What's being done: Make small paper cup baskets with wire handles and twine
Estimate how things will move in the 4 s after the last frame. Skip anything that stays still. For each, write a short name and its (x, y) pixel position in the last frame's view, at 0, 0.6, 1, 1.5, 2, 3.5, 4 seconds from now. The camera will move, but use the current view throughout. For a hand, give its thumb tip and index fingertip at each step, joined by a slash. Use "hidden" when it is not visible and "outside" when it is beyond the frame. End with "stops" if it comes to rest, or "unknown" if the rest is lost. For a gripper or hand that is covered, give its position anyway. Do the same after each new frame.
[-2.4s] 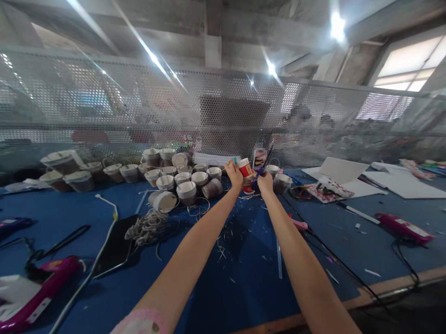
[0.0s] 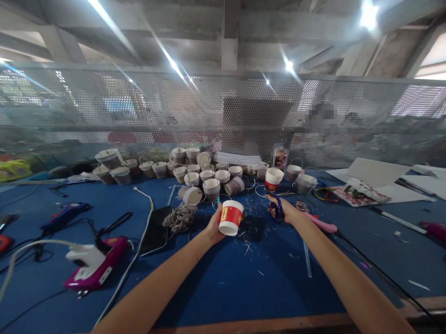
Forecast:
red and white paper cup: (231, 218) (231, 219) (233, 220) (231, 219) (232, 214) (235, 209) (237, 211)
blue-handled scissors: (275, 206) (279, 209) (272, 196) (269, 195) (269, 199) (260, 199) (254, 202)
left hand: (220, 201)/(238, 207) (222, 201)/(239, 208) (223, 200)/(241, 210) (222, 200)/(239, 208) (219, 196)/(237, 202) (243, 215)/(235, 203) (239, 211)/(237, 207)
right hand: (268, 196)/(271, 203) (270, 196)/(273, 203) (268, 186)/(269, 198) (277, 188)/(258, 199) (260, 195)/(261, 205) (259, 201)/(264, 200) (258, 208)/(259, 201)

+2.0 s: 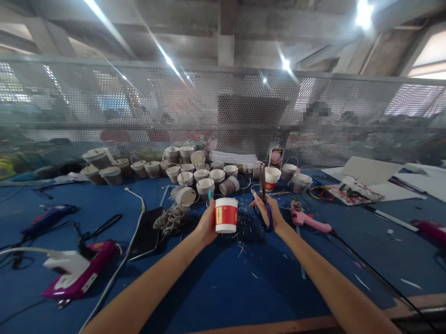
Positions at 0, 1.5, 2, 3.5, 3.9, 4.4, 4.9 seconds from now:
blue-handled scissors: (263, 199) (255, 199) (249, 203) stops
left hand: (212, 197)/(231, 203) (237, 217)/(229, 204) (233, 213)/(231, 208) (228, 208)/(229, 207) (225, 205)/(226, 205) (231, 211)/(231, 207) (229, 208)/(228, 206)
right hand: (254, 196)/(255, 206) (253, 202)/(259, 200) (253, 209)/(254, 202) (250, 207)/(257, 206) stops

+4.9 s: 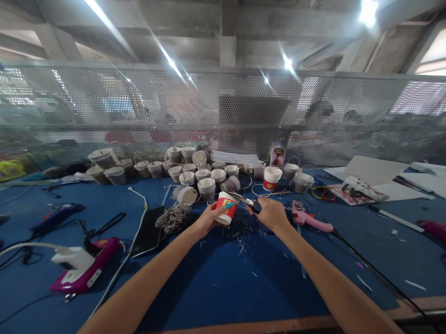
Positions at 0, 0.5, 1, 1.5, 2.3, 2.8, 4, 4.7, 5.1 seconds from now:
left hand: (229, 207)/(229, 205) (233, 209)/(229, 203) (233, 210)/(227, 204) (235, 214)/(226, 205) (234, 212)/(230, 208) (235, 214)/(227, 207) (229, 216)/(218, 206) (226, 214)/(215, 205) (227, 215)/(213, 196)

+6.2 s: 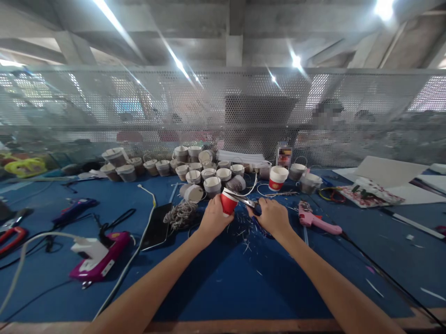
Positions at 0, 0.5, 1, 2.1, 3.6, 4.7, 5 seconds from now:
blue-handled scissors: (247, 202) (247, 203) (247, 204) (247, 202) (248, 204) (260, 204) (257, 202)

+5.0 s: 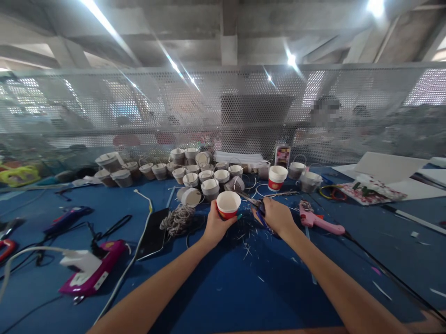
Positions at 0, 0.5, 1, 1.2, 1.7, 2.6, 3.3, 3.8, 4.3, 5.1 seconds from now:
red and white paper cup: (229, 205) (233, 211) (231, 211) (231, 210) (231, 210) (234, 212) (234, 215) stops
left hand: (237, 216)/(225, 201) (240, 224)/(230, 202) (239, 225)/(232, 205) (238, 225)/(233, 205) (236, 225)/(233, 207) (236, 228)/(237, 209) (241, 231)/(240, 209) (238, 234)/(240, 211) (238, 231)/(233, 205) (237, 234)/(235, 200)

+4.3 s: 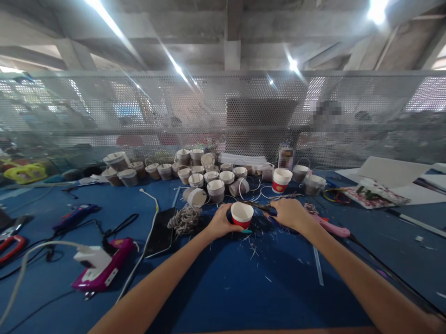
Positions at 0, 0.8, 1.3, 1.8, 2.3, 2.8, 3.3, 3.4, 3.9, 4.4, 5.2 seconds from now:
left hand: (244, 231)/(239, 205) (243, 233)/(241, 200) (247, 231)/(244, 207) (244, 230)/(245, 209) (244, 235)/(247, 208) (247, 231)/(247, 208) (246, 232)/(247, 209) (245, 232)/(247, 210) (246, 235)/(243, 206) (246, 233)/(246, 210) (245, 234)/(248, 212)

